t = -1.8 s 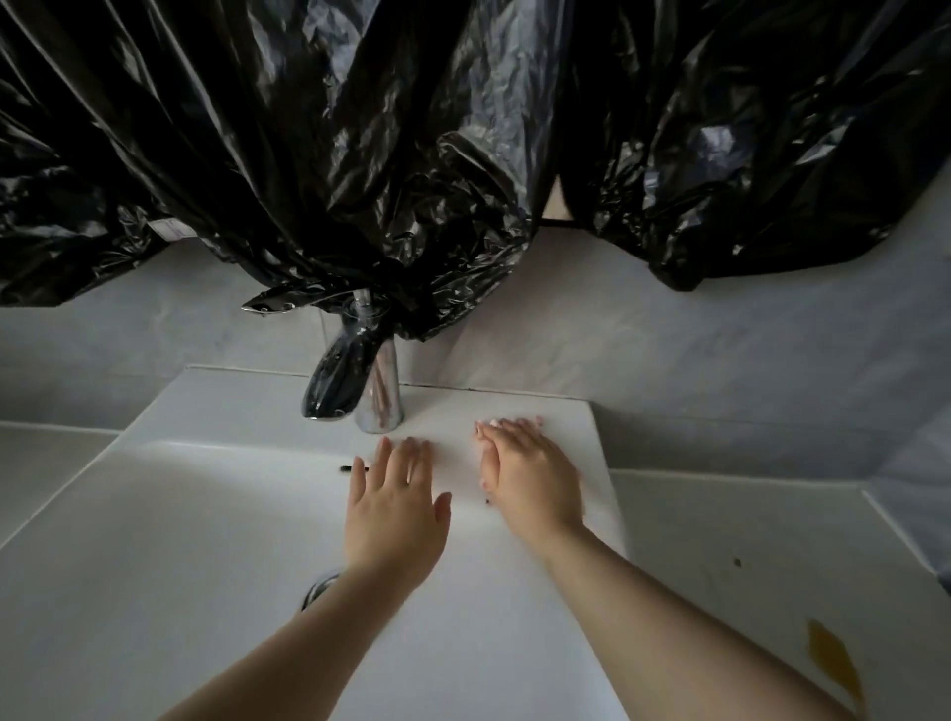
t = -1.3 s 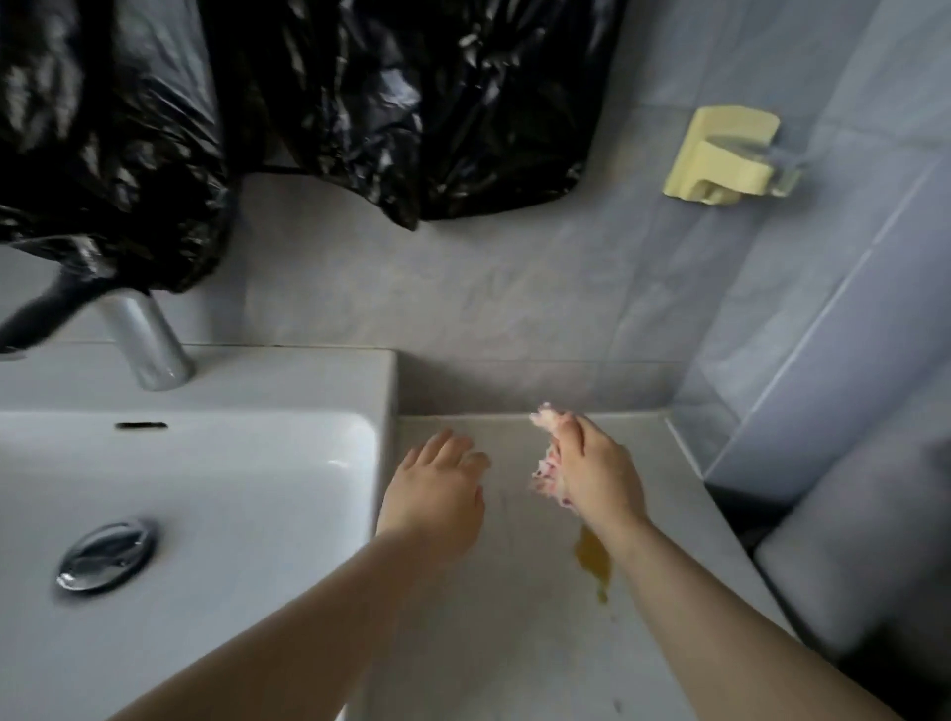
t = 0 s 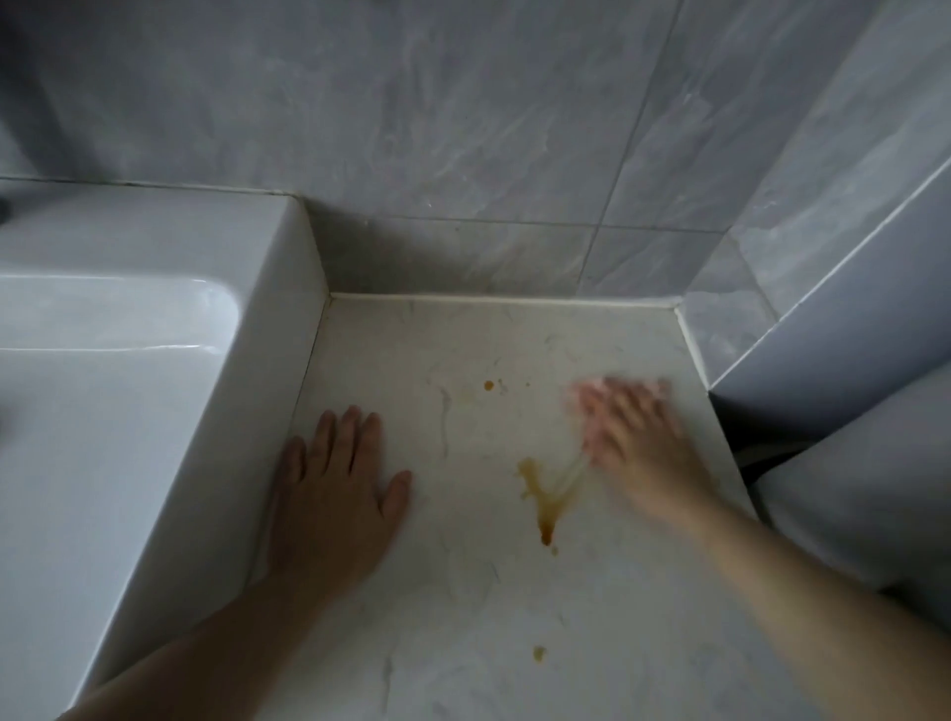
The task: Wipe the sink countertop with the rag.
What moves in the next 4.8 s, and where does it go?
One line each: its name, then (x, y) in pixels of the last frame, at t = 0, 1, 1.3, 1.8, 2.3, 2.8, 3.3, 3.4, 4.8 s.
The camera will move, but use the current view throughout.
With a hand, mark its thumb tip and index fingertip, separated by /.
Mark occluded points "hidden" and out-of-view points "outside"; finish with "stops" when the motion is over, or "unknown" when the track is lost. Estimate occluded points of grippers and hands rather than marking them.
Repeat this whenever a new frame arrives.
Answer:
pink patterned rag: (618, 412) (644, 330) (426, 345) (650, 328) (425, 343) (617, 412) (615, 502) (618, 493) (542, 402)
left hand: (397, 474)/(363, 437) (398, 476)/(365, 441) (398, 478)/(366, 440) (398, 477)/(367, 442) (398, 479)/(368, 442) (397, 478)/(367, 440) (398, 485)/(360, 446) (402, 502)/(359, 462) (402, 525)/(352, 487)
right hand: (594, 416)/(593, 383) (604, 335)/(611, 305) (394, 353)/(391, 319) (601, 332)/(613, 301) (393, 354)/(379, 321) (598, 435)/(588, 389) (596, 529)/(576, 482) (606, 495)/(588, 446) (518, 437)/(501, 393)

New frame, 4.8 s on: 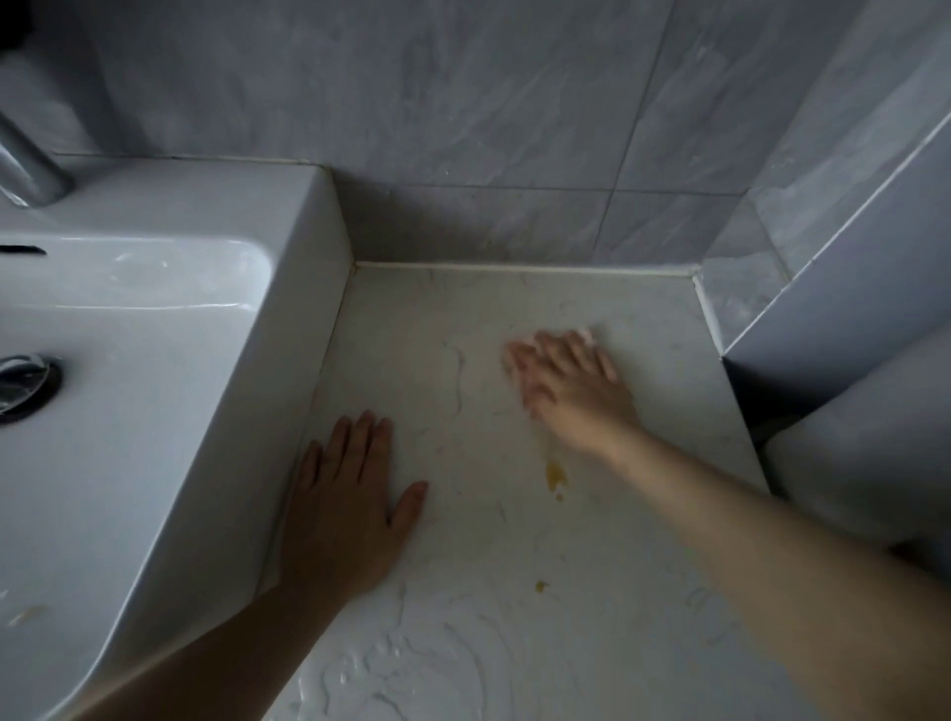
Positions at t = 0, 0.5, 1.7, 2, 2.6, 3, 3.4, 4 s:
pink patterned rag: (553, 361) (531, 408) (594, 387) (629, 391) (643, 553) (588, 544) (594, 424) (481, 445)
left hand: (418, 468)/(374, 437) (417, 468)/(374, 433) (418, 468)/(377, 433) (414, 481)/(376, 433) (414, 488)/(375, 453) (393, 561)/(363, 512) (395, 573)/(365, 489) (392, 564)/(359, 507)
right hand: (528, 393)/(514, 355) (506, 440)/(498, 394) (569, 411)/(554, 372) (606, 433)/(592, 386) (625, 580)/(604, 513) (569, 582)/(562, 527) (545, 471)/(543, 426) (467, 497)/(451, 447)

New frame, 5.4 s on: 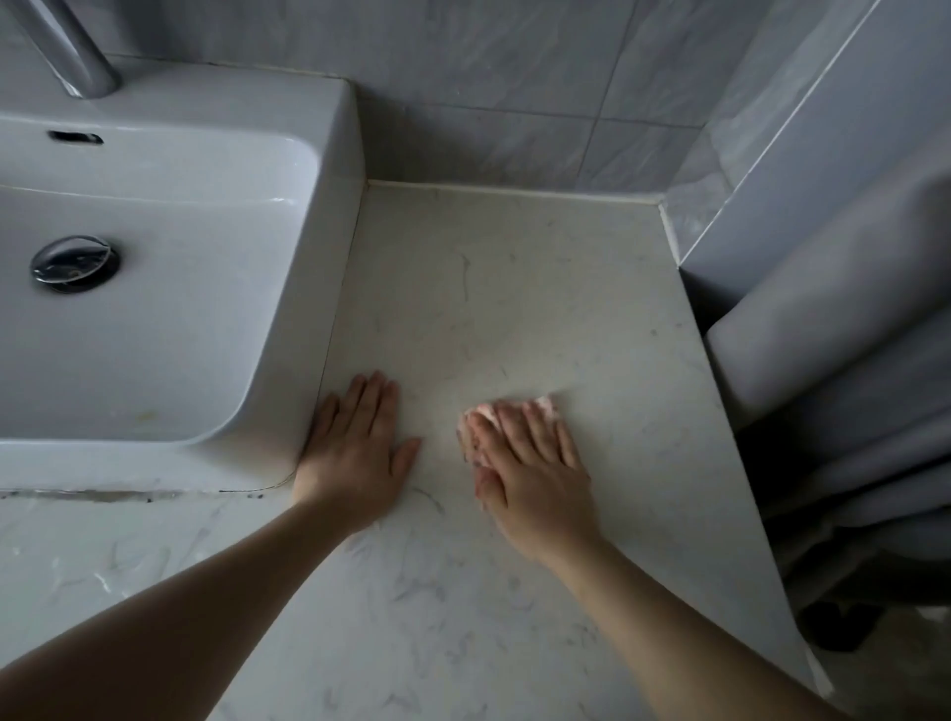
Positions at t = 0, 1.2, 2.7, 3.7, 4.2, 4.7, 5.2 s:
pink patterned rag: (505, 431) (615, 356) (403, 298) (404, 435) (461, 426) (532, 435) (467, 466)
left hand: (415, 438)/(386, 381) (419, 449)/(381, 389) (376, 536)/(353, 457) (316, 523)/(292, 502) (302, 578)/(278, 509) stops
right hand: (489, 467)/(482, 421) (558, 387)/(562, 353) (368, 308)/(371, 272) (388, 475)/(367, 435) (426, 455)/(439, 402) (491, 455)/(504, 410) (454, 506)/(461, 451)

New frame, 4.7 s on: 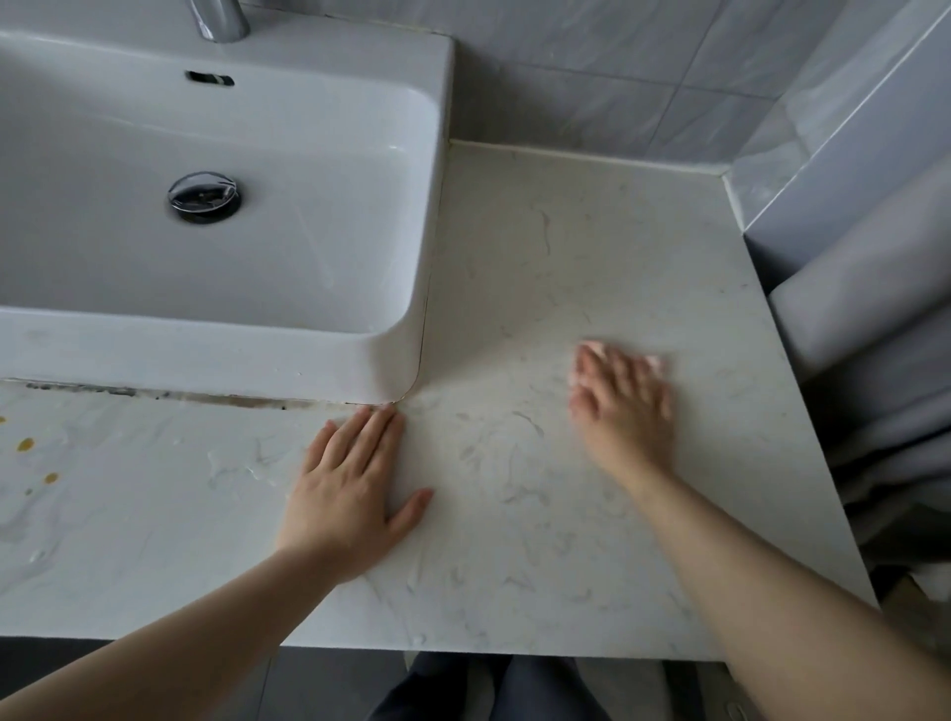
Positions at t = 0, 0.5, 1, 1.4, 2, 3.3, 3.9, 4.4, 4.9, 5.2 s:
pink patterned rag: (617, 373) (558, 397) (689, 415) (743, 427) (781, 483) (630, 405) (497, 362) (474, 400) (427, 457) (574, 479)
left hand: (424, 485)/(389, 423) (424, 482)/(392, 427) (487, 481)/(438, 409) (498, 481)/(440, 411) (498, 478)/(443, 410) (374, 517)/(344, 406) (370, 519)/(337, 408) (366, 525)/(336, 412) (341, 555)/(331, 417) (339, 555)/(328, 423)
right hand: (579, 388)/(586, 352) (549, 429)/(549, 386) (662, 438)/(661, 391) (721, 453)/(699, 395) (747, 504)/(739, 444) (562, 402)/(581, 360) (447, 383)/(461, 345) (431, 404)/(444, 370) (398, 502)/(399, 444) (528, 491)/(555, 433)

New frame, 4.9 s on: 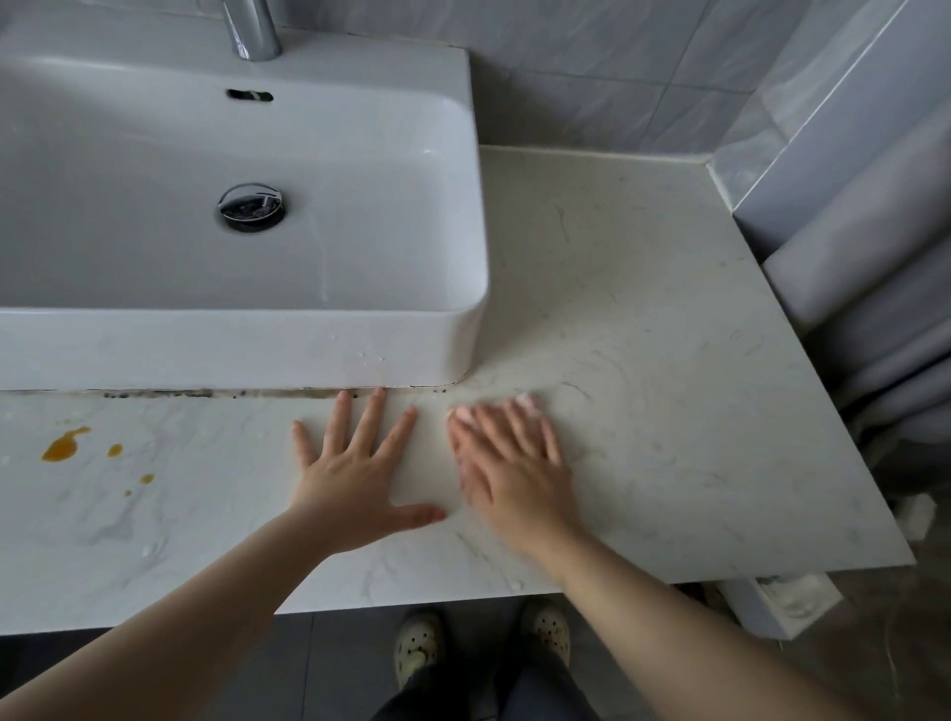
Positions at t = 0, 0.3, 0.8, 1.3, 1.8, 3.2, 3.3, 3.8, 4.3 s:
pink patterned rag: (495, 428) (629, 434) (664, 447) (631, 452) (394, 451) hidden hidden (362, 243) (479, 463)
left hand: (447, 513)/(408, 398) (443, 515)/(407, 403) (440, 515)/(411, 402) (438, 516)/(409, 401) (291, 486)/(300, 416) (297, 470)/(299, 423) (297, 470)/(298, 421) (298, 472)/(297, 421) (378, 473)/(388, 436)
right hand: (477, 470)/(465, 421) (592, 448)/(603, 398) (614, 463)/(621, 414) (597, 475)/(604, 423) (366, 489)/(378, 435) (356, 200)/(366, 226) (360, 215)/(365, 222) (386, 168)/(356, 218) (473, 422)/(479, 423)

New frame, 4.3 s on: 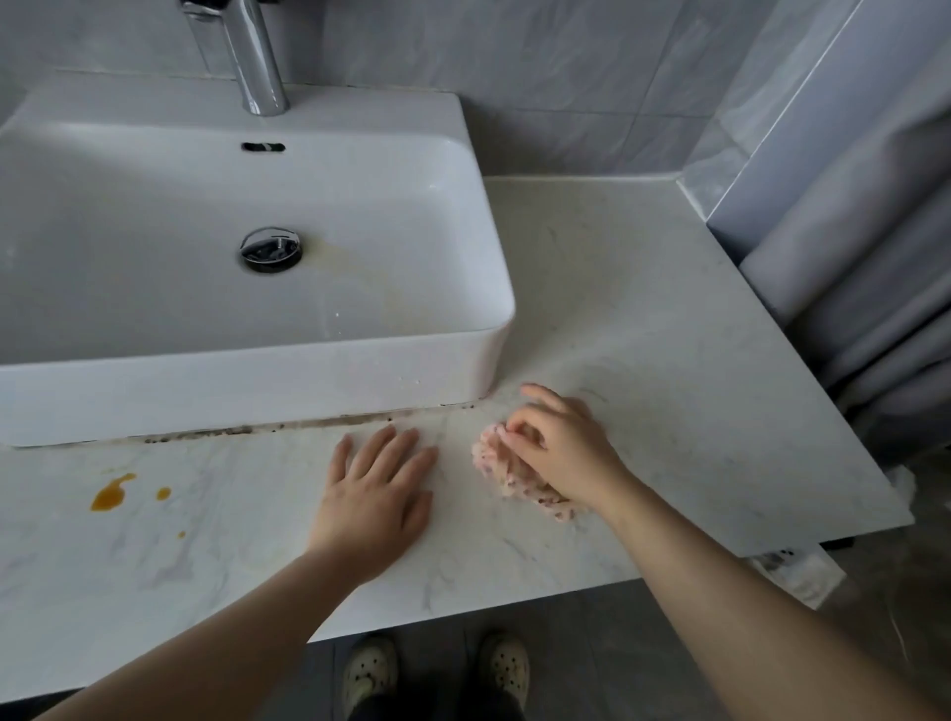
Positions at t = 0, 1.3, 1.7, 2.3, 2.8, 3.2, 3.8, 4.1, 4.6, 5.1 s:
pink patterned rag: (516, 471) (523, 439) (569, 380) (555, 478) (423, 498) (489, 434) (397, 460) (526, 445) (472, 468) (404, 475)
left hand: (420, 491)/(422, 455) (431, 485)/(421, 442) (472, 477)/(427, 440) (481, 472)/(432, 439) (356, 538)/(311, 451) (283, 555)/(252, 431) (285, 556)/(250, 431) (282, 556)/(247, 427) (222, 578)/(228, 437) (77, 589)/(63, 449)
right hand: (506, 433)/(511, 433) (507, 462)/(496, 425) (540, 403)/(525, 377) (545, 503)/(532, 457) (396, 539)/(401, 483) (447, 425)/(498, 391) (337, 482)/(384, 427) (492, 454)/(521, 408) (417, 480)/(460, 431) (348, 478)/(402, 436)

